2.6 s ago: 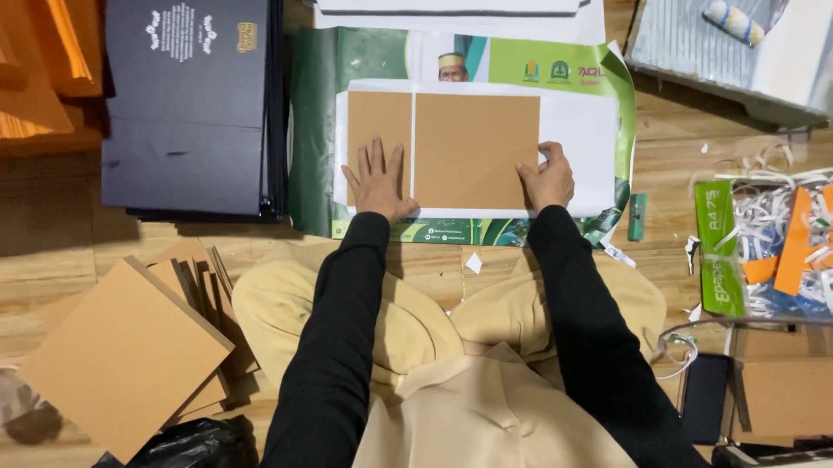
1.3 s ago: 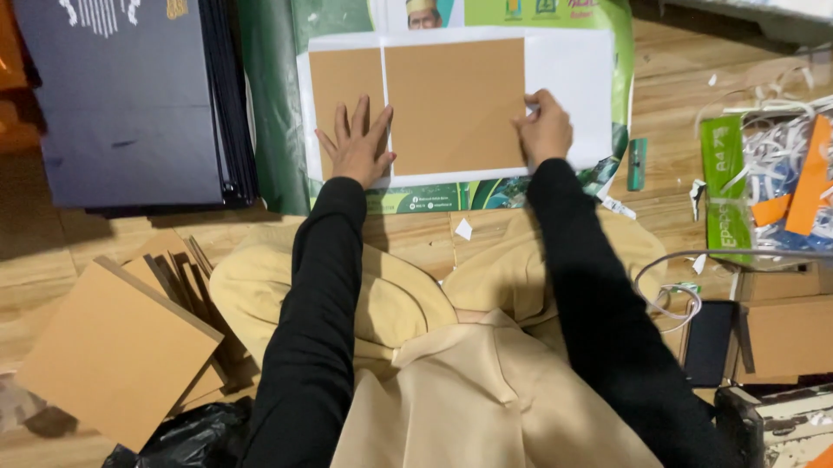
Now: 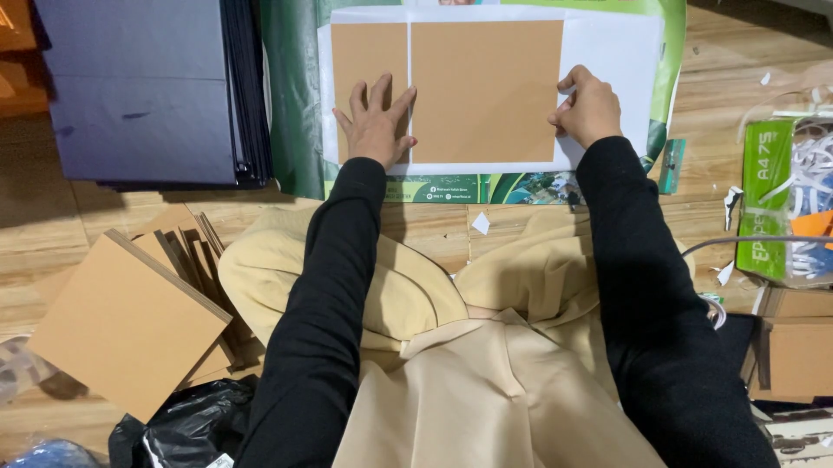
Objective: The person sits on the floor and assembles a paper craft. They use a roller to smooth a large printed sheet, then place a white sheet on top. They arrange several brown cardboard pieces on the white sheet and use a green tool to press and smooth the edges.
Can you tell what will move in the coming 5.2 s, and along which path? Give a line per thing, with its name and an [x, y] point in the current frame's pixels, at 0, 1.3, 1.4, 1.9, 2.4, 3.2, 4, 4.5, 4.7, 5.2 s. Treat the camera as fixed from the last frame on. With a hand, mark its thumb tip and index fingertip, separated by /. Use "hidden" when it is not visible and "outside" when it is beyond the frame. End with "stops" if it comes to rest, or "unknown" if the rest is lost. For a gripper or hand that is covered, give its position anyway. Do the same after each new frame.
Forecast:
narrow brown cardboard panel: [803, 359] [803, 359] [803, 359] [803, 359] [803, 359] [803, 359] [803, 359] outside outside [427, 159]
left hand: [411, 141]/[413, 91] [405, 129]/[404, 85] [402, 114]/[414, 80] [432, 102]/[439, 84] [439, 123]/[449, 81] [173, 348]/[128, 348] [264, 266]/[218, 255] [259, 291]/[206, 280] [305, 291]/[273, 270] [408, 225]/[408, 209]
right hand: [561, 117]/[561, 94] [563, 114]/[563, 90] [563, 111]/[561, 90] [541, 105]/[549, 75] [509, 99]/[514, 63] outside outside outside outside [488, 218]/[471, 186]

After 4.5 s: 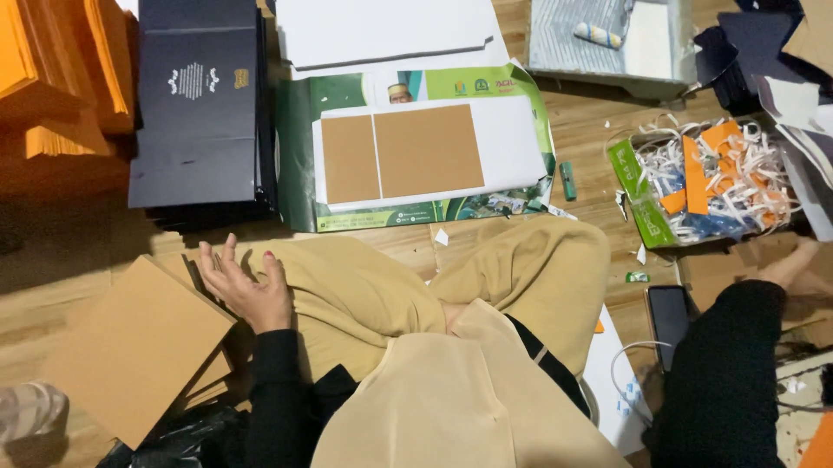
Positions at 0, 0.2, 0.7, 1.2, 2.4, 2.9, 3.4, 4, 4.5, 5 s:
narrow brown cardboard panel: [781, 266] [767, 132] [389, 176] [404, 175] [511, 153] [503, 150] stops
left hand: [270, 253]/[234, 235] [306, 236]/[285, 211] [377, 200]/[377, 190] [369, 213]/[366, 206] [429, 188]/[430, 182] [485, 153]/[477, 124] [491, 161]/[481, 124] stops
right hand: outside [773, 153]/[747, 139] [434, 198]/[419, 180] [438, 206]/[436, 202] [535, 149]/[538, 140] [528, 149]/[530, 137] [529, 151]/[529, 141] stops

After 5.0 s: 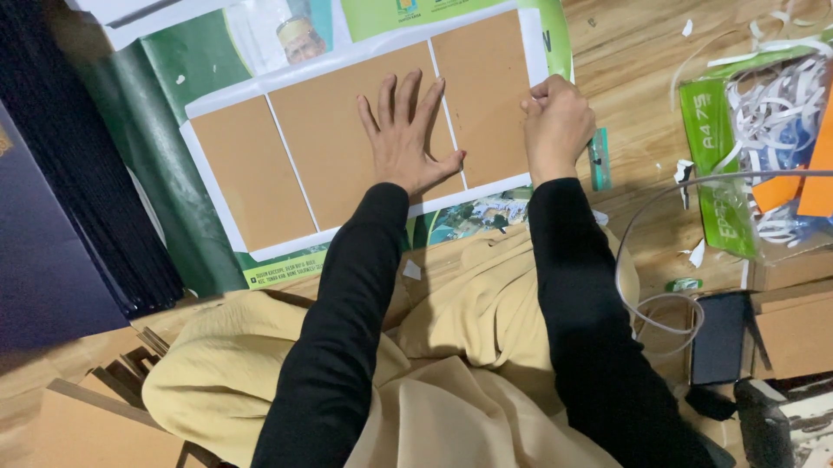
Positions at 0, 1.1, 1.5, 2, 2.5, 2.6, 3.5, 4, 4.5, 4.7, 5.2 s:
left hand: [463, 151]/[441, 80] [464, 156]/[443, 83] [464, 157]/[441, 84] [464, 156]/[441, 84] [465, 158]/[442, 86] [465, 157]/[442, 85] [467, 157]/[442, 89] [467, 156]/[442, 87] [460, 204]/[433, 152] [388, 277]/[365, 234] [361, 305]/[346, 310]
right hand: [533, 105]/[536, 102] [528, 108]/[535, 98] [527, 110]/[532, 100] [526, 109]/[530, 100] [527, 109]/[531, 101] [527, 108]/[531, 100] [536, 113]/[531, 96] [535, 109]/[531, 94] [530, 124]/[535, 97] [507, 165]/[506, 144] [492, 213]/[488, 200]

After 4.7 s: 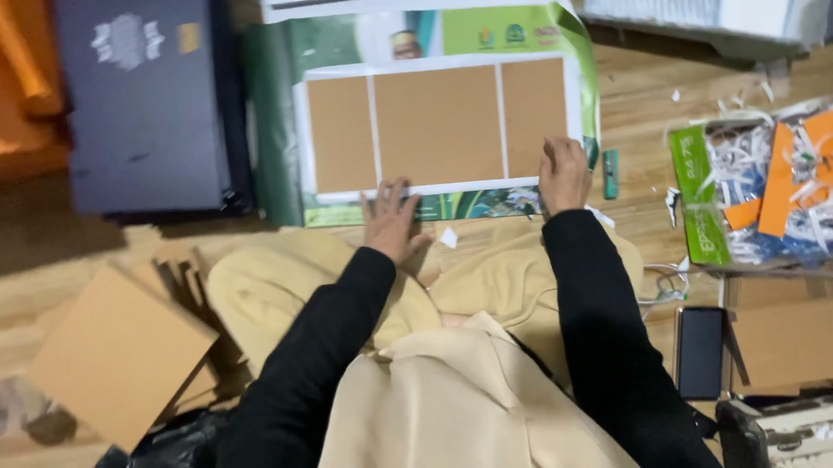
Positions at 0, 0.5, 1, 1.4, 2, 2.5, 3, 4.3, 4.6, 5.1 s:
left hand: [429, 239]/[417, 198] [404, 253]/[390, 255] [403, 262]/[399, 260] [408, 289]/[394, 275] [412, 267]/[404, 264] [403, 200]/[393, 178] [445, 137]/[435, 100] [336, 152]/[333, 148] [333, 190]/[320, 198] [338, 194]/[337, 192]
right hand: [544, 158]/[546, 140] [522, 204]/[520, 193] [535, 199]/[549, 185] [529, 214]/[550, 204] [519, 207]/[527, 199] [523, 183]/[531, 157] [517, 98]/[541, 61] [564, 147]/[569, 143] [527, 176]/[535, 180] [512, 193]/[514, 193]

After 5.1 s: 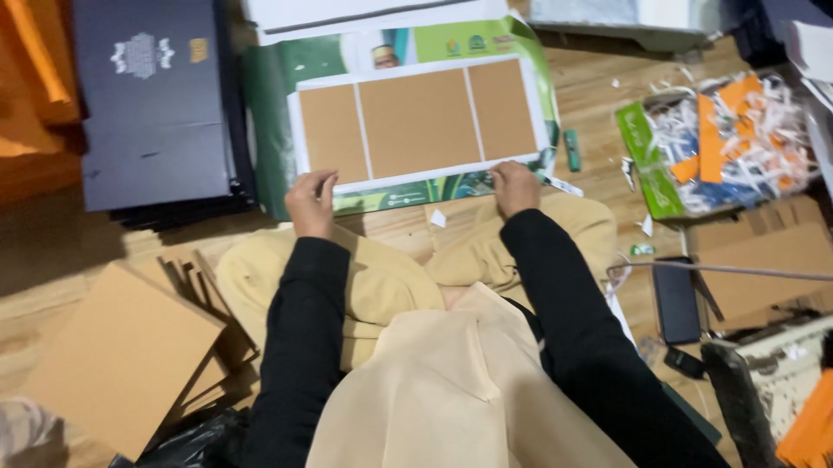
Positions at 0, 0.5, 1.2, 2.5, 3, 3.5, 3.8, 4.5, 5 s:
small green tool: [571, 151] [571, 151] [571, 151] [571, 151] [571, 151] [571, 151] [571, 151] [571, 151] [583, 136]
left hand: [335, 176]/[335, 174] [352, 183]/[349, 204] [353, 187]/[342, 199] [458, 167]/[462, 154] [467, 166]/[462, 148] [466, 154]/[463, 145] [466, 153]/[464, 142] [491, 150]/[473, 138] [487, 151]/[476, 139]
right hand: [491, 171]/[493, 172] [486, 171]/[498, 181] [478, 173]/[489, 184] [493, 170]/[487, 150] [491, 162]/[485, 149] [490, 165]/[487, 149] [496, 160]/[497, 143] [517, 130]/[514, 125] [576, 142]/[586, 135]

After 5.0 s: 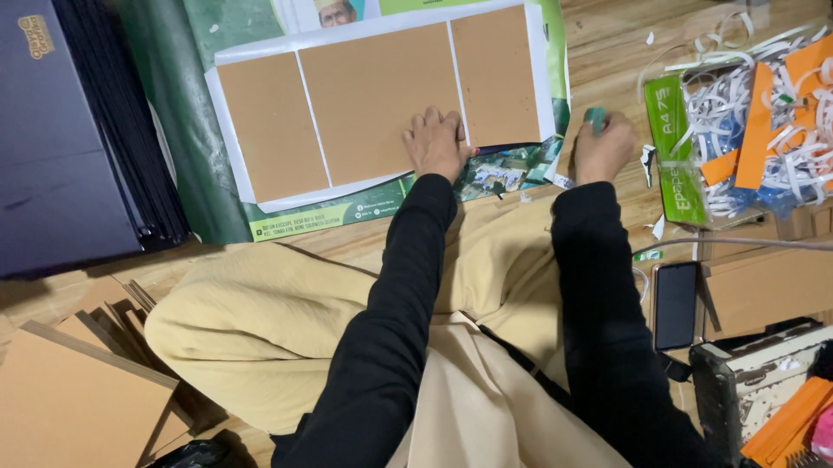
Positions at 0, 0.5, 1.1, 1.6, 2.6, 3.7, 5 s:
small green tool: [595, 124] [522, 142] [505, 163] [509, 153] [512, 138] [447, 160] [417, 164]
left hand: [474, 149]/[459, 138] [477, 147]/[471, 132] [484, 146]/[477, 138] [480, 143]/[477, 138] [440, 166]/[419, 144] [427, 155]/[423, 147] [388, 158]/[381, 158]
right hand: [585, 126]/[599, 118] [517, 149]/[528, 137] [501, 173]/[511, 162] [505, 159]/[516, 149] [506, 144]/[519, 139] [449, 166]/[463, 157] [421, 169]/[433, 160]

